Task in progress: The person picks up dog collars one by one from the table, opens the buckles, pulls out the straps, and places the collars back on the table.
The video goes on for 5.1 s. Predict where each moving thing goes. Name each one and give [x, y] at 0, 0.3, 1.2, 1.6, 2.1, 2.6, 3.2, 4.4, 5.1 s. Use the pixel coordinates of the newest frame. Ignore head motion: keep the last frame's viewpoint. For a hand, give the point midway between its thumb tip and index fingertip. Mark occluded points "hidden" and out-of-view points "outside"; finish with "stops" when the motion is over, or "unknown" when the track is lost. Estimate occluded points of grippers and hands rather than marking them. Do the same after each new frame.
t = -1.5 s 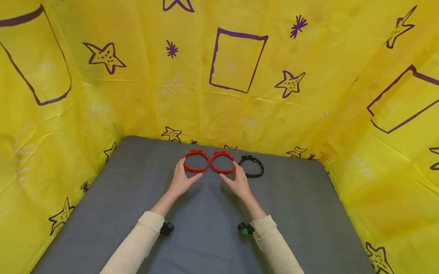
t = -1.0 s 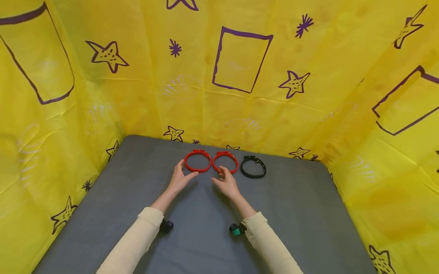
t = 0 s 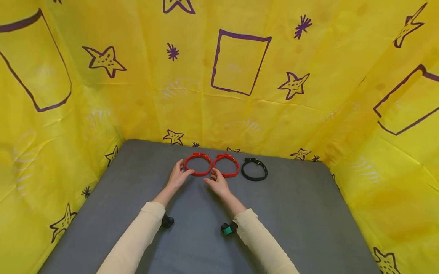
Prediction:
red dog collar: [198, 164] [198, 164] [197, 167] [196, 172] [197, 177] [197, 183] [204, 191] [217, 200] [219, 201]
left hand: [184, 165] [186, 166] [184, 169] [181, 173] [180, 179] [180, 186] [188, 196] [200, 205] [202, 204]
right hand: [205, 174] [205, 173] [203, 176] [204, 179] [206, 182] [208, 187] [216, 194] [227, 205] [228, 206]

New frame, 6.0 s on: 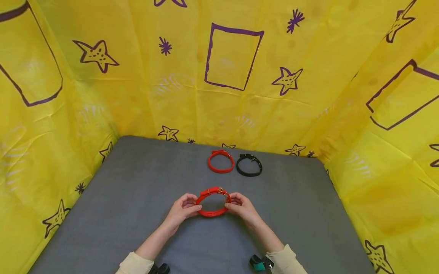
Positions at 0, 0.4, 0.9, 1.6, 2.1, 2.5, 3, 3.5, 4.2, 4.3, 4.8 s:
left hand: [197, 206] [196, 206] [198, 204] [200, 204] [201, 205] [200, 205] [202, 201] [203, 202] [207, 205] stops

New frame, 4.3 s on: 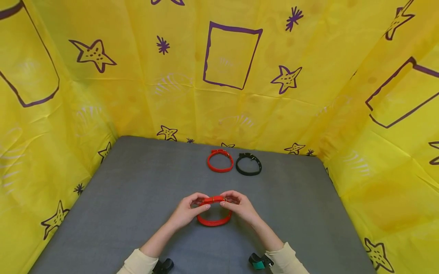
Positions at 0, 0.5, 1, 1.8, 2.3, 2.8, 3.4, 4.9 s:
left hand: [206, 205] [207, 205] [211, 205] [213, 208] stops

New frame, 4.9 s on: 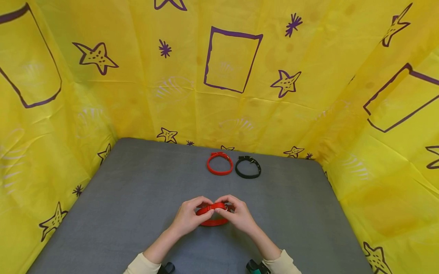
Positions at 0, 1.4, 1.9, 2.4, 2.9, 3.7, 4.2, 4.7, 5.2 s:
right hand: [213, 209] [223, 196] [218, 202] [219, 206] [220, 205] [215, 209] stops

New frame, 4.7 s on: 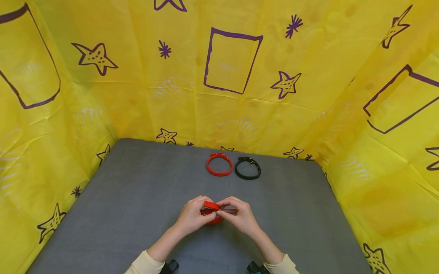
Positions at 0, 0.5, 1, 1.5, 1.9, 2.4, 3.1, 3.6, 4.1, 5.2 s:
left hand: [213, 213] [212, 213] [211, 211] [210, 210] [211, 210] [211, 212] [211, 209] [210, 207] [209, 207] [205, 204]

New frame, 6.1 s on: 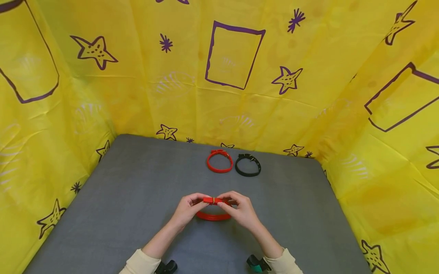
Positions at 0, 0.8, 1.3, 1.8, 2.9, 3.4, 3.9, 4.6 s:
red dog collar: [213, 209] [215, 208] [215, 208] [215, 209] [217, 207] [219, 197] [219, 192] [222, 193]
left hand: [207, 203] [206, 201] [206, 201] [205, 201] [192, 187] [183, 175] [179, 173] [174, 181]
right hand: [215, 204] [220, 204] [223, 203] [224, 203] [241, 190] [250, 186] [256, 187] [262, 193]

